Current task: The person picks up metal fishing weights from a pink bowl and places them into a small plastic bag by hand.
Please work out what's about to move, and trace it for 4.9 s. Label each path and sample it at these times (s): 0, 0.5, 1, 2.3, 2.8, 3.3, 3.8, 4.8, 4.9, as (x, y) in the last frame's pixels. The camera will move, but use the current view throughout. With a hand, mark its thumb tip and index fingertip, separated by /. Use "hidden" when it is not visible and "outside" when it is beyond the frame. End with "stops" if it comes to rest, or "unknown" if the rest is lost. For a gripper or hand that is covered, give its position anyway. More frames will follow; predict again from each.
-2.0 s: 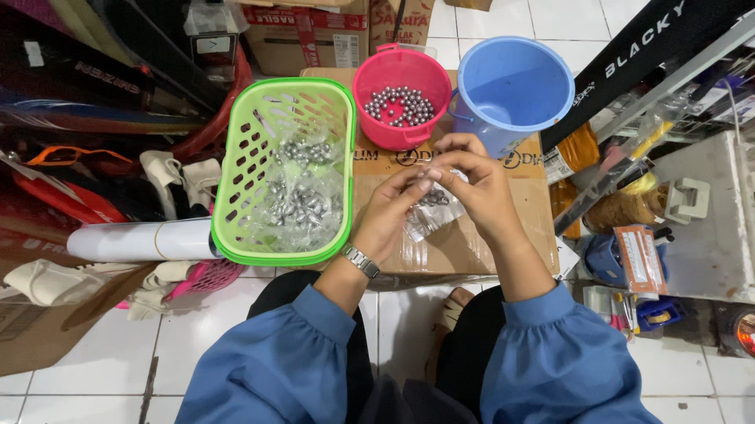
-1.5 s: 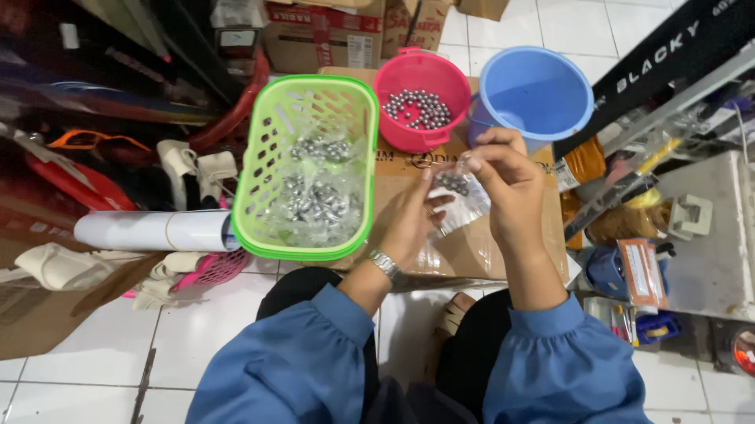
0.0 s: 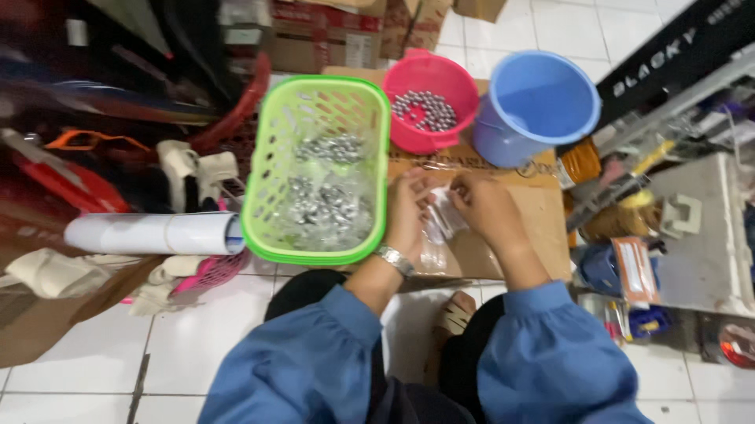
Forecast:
small clear plastic zip bag: hidden hidden hidden hidden (468, 188) (455, 179) (474, 166) (462, 184) (460, 179)
pack of empty clear plastic bags: (445, 214) (443, 207) (451, 204) (448, 200) (455, 203) stops
left hand: (413, 175)/(423, 172) (417, 178)/(420, 168) (451, 192)/(448, 187) (446, 176)/(430, 182) (455, 179)/(442, 189) (432, 166)/(429, 172) (439, 169)/(436, 169) (462, 187)/(444, 170) (466, 189)/(442, 175)
right hand: (452, 194)/(454, 189) (455, 191)/(454, 190) (459, 203)/(447, 162) (484, 189)/(473, 182) (486, 189)/(488, 193) (490, 169)/(472, 163) (509, 155)/(506, 153) (458, 211)/(471, 204) (451, 212)/(460, 201)

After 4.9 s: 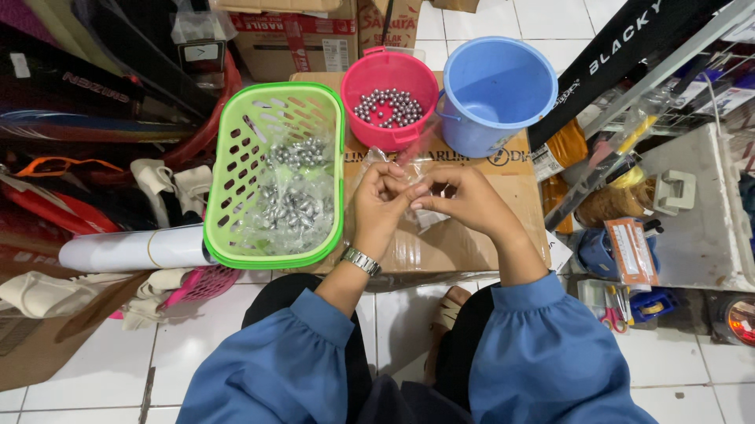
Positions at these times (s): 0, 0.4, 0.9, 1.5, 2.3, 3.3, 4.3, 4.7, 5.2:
small clear plastic zip bag: (415, 174) (414, 179) (421, 179) (404, 174) (395, 172) (401, 173) (403, 177) (402, 181) (401, 183)
handful of silver fishing weights: hidden hidden hidden hidden hidden (381, 100) (374, 94) (375, 89) (418, 159)
left hand: (423, 184)/(401, 172) (422, 185)/(397, 176) (410, 192)/(422, 191) (406, 192)/(413, 197) (394, 187)/(392, 163) (400, 183)/(398, 165) (403, 181)/(406, 184) (409, 187)/(407, 182) (411, 194)/(409, 182)
right hand: (407, 207)/(416, 196) (417, 199)/(421, 195) (436, 187)/(436, 194) (411, 137)/(399, 130) (362, 105)/(357, 104) (344, 119)/(362, 121) (362, 116)/(357, 102) (368, 97)/(368, 85) (409, 175)/(400, 159)

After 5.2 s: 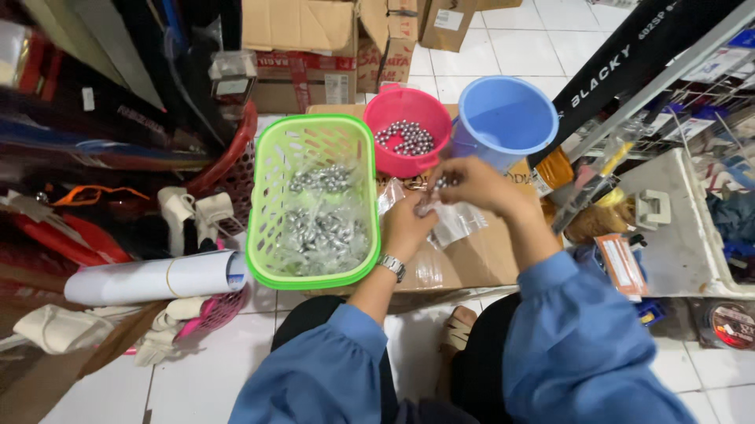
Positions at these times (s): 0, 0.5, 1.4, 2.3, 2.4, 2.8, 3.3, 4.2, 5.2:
handful of silver fishing weights: (445, 181) (452, 195) (447, 198) (448, 192) (447, 193) (450, 191) (452, 200) (449, 192) (445, 194)
right hand: (437, 197)/(427, 182) (438, 208)/(433, 193) (434, 213)/(428, 195) (439, 199)/(429, 191) (434, 203)/(427, 193) (435, 199)/(430, 190) (440, 205)/(424, 203) (434, 203)/(429, 193) (430, 205)/(435, 199)

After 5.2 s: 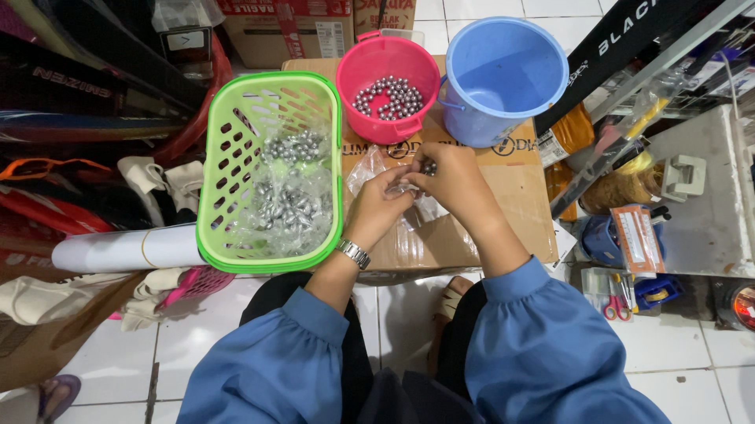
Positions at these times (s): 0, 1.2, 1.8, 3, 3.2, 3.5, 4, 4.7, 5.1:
small clear plastic zip bag: (407, 188) (405, 185) (404, 185) (399, 178) (401, 177) (401, 180) (405, 180) (405, 175) (409, 171)
handful of silver fishing weights: (427, 167) (409, 182) (408, 191) hidden hidden hidden hidden (405, 188) (408, 184)
pinch of silver fishing weights: hidden hidden hidden hidden hidden hidden hidden (370, 80) (414, 154)
left hand: (415, 197)/(412, 165) (419, 192)/(411, 168) (422, 189)/(422, 177) (408, 185)/(403, 164) (405, 186)/(393, 165) (408, 188)/(408, 182) (412, 191)/(413, 176) (417, 181)/(413, 157) (419, 179)/(411, 148)
right hand: (410, 179)/(415, 172) (412, 169)/(392, 156) (401, 175)/(384, 152) (360, 112)/(352, 92) (359, 110)/(358, 104) (361, 106)/(362, 107) (364, 106)/(363, 108) (372, 90)/(367, 80) (413, 163)/(409, 143)

